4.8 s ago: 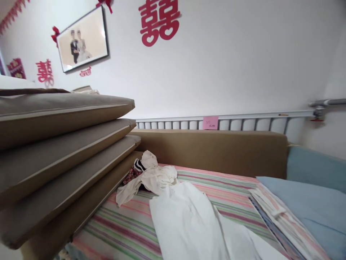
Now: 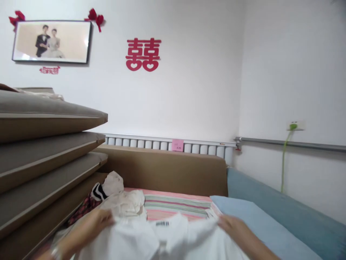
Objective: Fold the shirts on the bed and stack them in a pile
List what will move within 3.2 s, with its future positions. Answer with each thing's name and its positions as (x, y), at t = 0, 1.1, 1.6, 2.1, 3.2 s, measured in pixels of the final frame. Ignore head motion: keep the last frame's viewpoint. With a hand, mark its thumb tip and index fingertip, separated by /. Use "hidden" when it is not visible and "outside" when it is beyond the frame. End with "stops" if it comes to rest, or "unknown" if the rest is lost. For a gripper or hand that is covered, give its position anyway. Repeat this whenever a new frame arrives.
white T-shirt: (165, 238) hidden hidden (153, 172) outside

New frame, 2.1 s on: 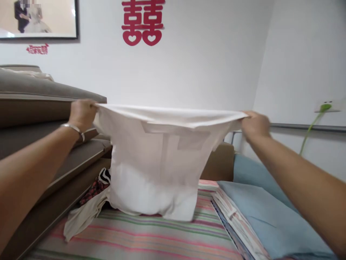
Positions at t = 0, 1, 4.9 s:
white T-shirt: (159, 159) (155, 249) (155, 248)
left hand: (99, 108)/(98, 110) outside outside

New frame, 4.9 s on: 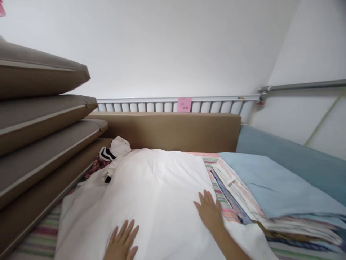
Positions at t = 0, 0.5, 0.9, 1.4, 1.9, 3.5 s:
white T-shirt: (154, 209) (154, 217) (153, 228) (152, 230) (149, 232) (129, 201)
left hand: (132, 243)/(138, 227) (133, 243)/(137, 225) outside/(162, 238) outside/(161, 236) outside/(164, 243) (117, 218)/(126, 214)
right hand: (194, 205)/(196, 195) (251, 243)/(250, 228) outside outside outside (133, 230)/(128, 225)

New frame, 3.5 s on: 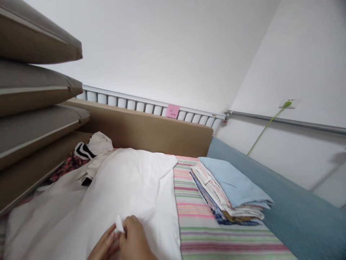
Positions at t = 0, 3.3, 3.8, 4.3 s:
white T-shirt: (119, 206) (119, 212) (112, 220) (119, 234)
right hand: (127, 237)/(121, 232) (159, 171)/(161, 167) (175, 196)/(174, 195) outside

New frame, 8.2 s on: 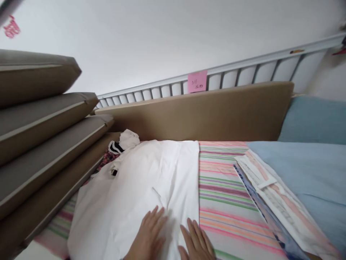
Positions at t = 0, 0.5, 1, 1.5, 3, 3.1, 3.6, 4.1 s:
white T-shirt: (141, 199) (136, 210) (137, 214) (132, 217) (134, 209) (130, 210) (127, 221) (127, 217)
left hand: (161, 235)/(167, 217) (130, 223)/(129, 214) (130, 220)/(130, 216) (141, 202)/(139, 204) (195, 211)/(198, 206) (191, 214)/(194, 203) outside/(160, 244) (160, 224)/(159, 204)
right hand: (180, 244)/(180, 226) outside/(162, 251) outside/(160, 254) outside/(160, 254) outside outside outside outside

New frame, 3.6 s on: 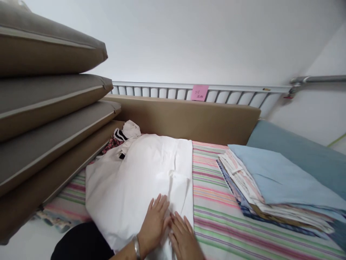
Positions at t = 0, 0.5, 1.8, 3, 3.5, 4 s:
left hand: (167, 217)/(170, 203) (168, 193)/(166, 180) (135, 189)/(132, 195) (162, 170)/(157, 170) (159, 166)/(161, 166) (168, 182)/(171, 176)
right hand: (170, 234)/(166, 219) (174, 238)/(169, 224) (167, 240)/(163, 229) (179, 225)/(178, 238) unknown

